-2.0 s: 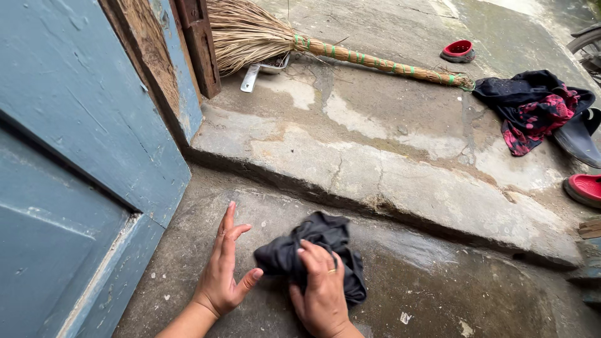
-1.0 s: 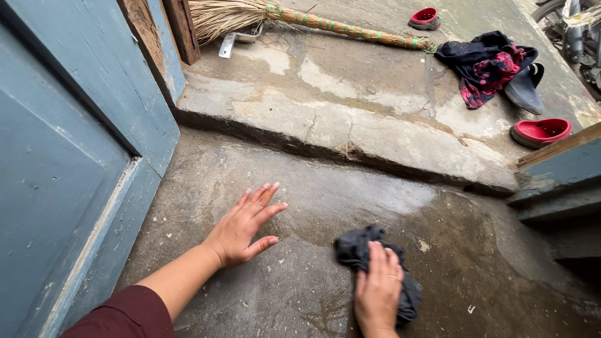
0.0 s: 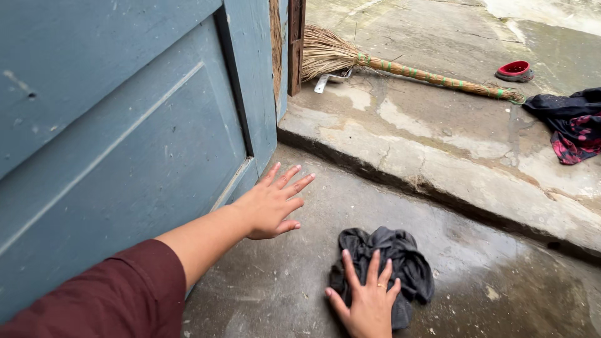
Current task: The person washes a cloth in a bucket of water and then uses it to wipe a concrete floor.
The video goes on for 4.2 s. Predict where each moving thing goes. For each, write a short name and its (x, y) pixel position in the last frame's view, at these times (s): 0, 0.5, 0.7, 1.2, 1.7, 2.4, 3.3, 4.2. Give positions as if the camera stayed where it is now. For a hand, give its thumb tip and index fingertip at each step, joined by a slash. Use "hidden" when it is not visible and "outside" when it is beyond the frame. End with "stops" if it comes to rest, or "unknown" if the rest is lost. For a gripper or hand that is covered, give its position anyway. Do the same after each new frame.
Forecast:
dark grey cloth: (380, 268) (328, 178) (326, 176) (321, 157) (430, 193) (412, 231) (477, 249) (285, 201)
left hand: (299, 225)/(294, 205) (293, 114)/(301, 116) (296, 97)/(303, 104) (308, 111)/(309, 111) (312, 118)/(312, 119) (346, 139)/(344, 137) (297, 166)/(300, 164) (312, 132)/(316, 135)
right hand: (327, 298)/(341, 259) (310, 202)/(304, 185) (305, 196)/(296, 179) (311, 171)/(302, 158) (441, 219)/(432, 199) (385, 233)/(391, 208) (464, 230)/(484, 217) (261, 211)/(252, 196)

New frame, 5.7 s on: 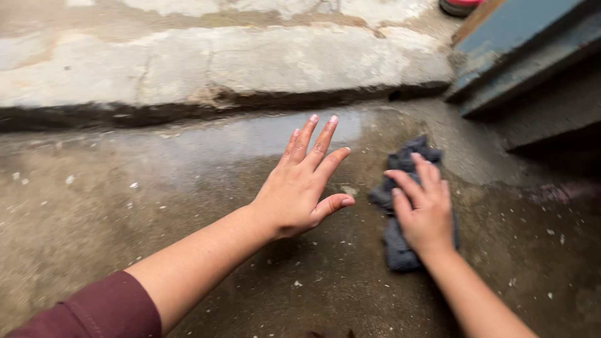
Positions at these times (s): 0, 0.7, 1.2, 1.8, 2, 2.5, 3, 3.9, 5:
dark grey cloth: (411, 207) (472, 278) outside outside outside outside outside hidden outside
left hand: (353, 203)/(345, 149) (488, 227)/(486, 188) (492, 222)/(493, 199) outside outside outside outside unknown
right hand: (395, 197)/(391, 179) (448, 253)/(458, 240) outside outside outside outside outside unknown

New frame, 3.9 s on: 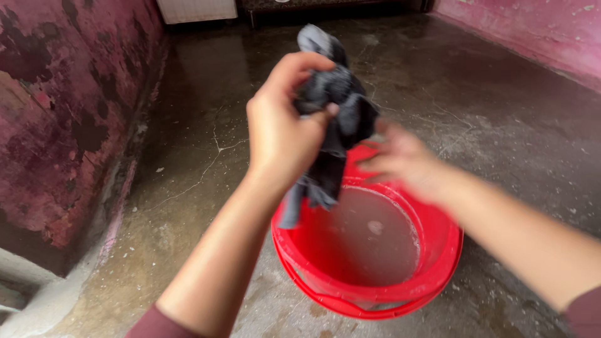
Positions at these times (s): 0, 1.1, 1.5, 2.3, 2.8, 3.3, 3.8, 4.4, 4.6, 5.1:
dark grey cloth: (329, 117) (357, 188) (347, 234) (336, 176) (320, 210) (357, 130) (334, 168) (341, 160) (342, 150) (333, 178)
left hand: (333, 111)/(325, 71) (310, 174)/(304, 172) (306, 190)/(306, 174) (308, 222)/(309, 196) (325, 220)/(313, 188) (324, 191)/(310, 176) (317, 155)/(311, 133) (357, 176)/(340, 152) (328, 161)/(328, 142) (327, 179)/(334, 164)
right hand: (364, 174)/(366, 136) (364, 143)/(361, 139) (335, 225)/(335, 223) (345, 121)/(338, 121) (318, 210)/(322, 209) (420, 57)/(410, 63) (329, 189)/(329, 175) (356, 147)/(343, 113) (350, 175)/(332, 134) (328, 199)/(332, 192)

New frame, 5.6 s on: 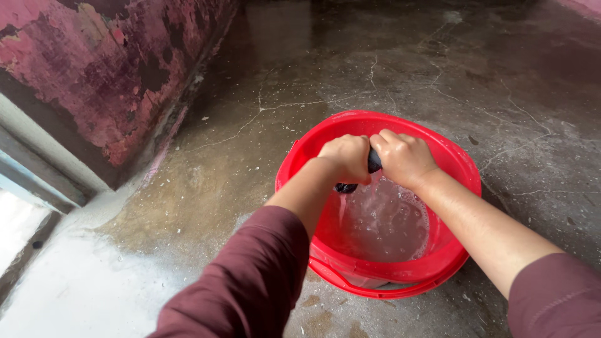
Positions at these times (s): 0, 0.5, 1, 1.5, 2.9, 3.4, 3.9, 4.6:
dark grey cloth: (369, 164) (360, 158) (362, 157) (362, 171) (370, 205) (358, 204) (329, 202) (414, 179)
red plastic bucket: (379, 205) (379, 205) (379, 205) (379, 205) (379, 205) (379, 205) (347, 195) (426, 183)
left hand: (363, 179)/(362, 160) (341, 156)/(344, 139) (355, 142)/(373, 125) (357, 195)/(354, 184) (380, 241)/(386, 219) (364, 235)/(360, 226) (308, 226)/(311, 201) (393, 194)/(394, 168)
right hand: (382, 152)/(379, 147) (376, 167)/(370, 142) (352, 182)/(363, 172) (373, 168)/(372, 161) (361, 165)/(379, 175) (351, 182)/(363, 173) (381, 282)/(386, 242) (458, 244)/(471, 238)

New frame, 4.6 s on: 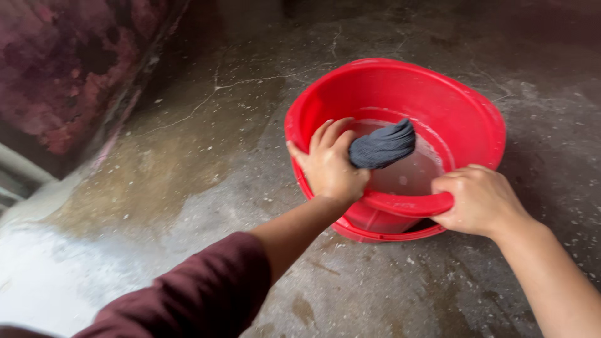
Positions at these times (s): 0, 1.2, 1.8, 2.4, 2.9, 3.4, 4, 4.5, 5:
dark grey cloth: (380, 147) (109, 132) outside outside outside outside outside outside outside
left hand: (361, 166)/(359, 139) (97, 121)/(100, 136) outside unknown
right hand: (431, 208)/(443, 200) (302, 102)/(296, 57) outside outside outside outside outside outside outside

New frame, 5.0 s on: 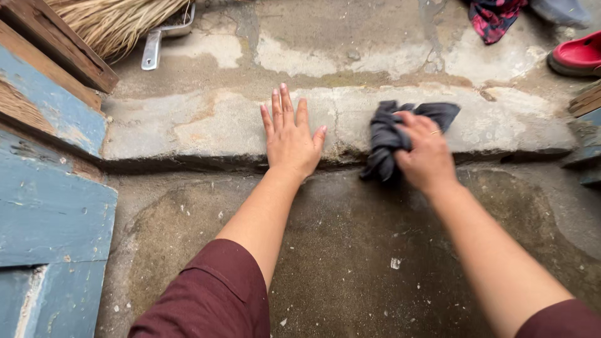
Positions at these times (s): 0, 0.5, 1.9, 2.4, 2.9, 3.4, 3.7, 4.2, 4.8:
dark grey cloth: (399, 136) (463, 129) (225, 143) (139, 234) (153, 224) (274, 219) (433, 258) outside (332, 241)
left hand: (326, 127)/(303, 96) (316, 130)/(312, 90) (99, 63)/(136, 65) (108, 83)/(127, 78) (80, 80)/(97, 71) (101, 99)/(108, 84) (202, 144)/(204, 122) (220, 159)/(221, 138) (190, 145)/(195, 128)
right hand: (406, 150)/(396, 126) (456, 134)/(453, 114) (223, 171)/(193, 135) (141, 248)/(118, 201) (149, 269)/(135, 213) (312, 237)/(287, 194) (443, 315)/(442, 253) outside (338, 241)/(348, 204)

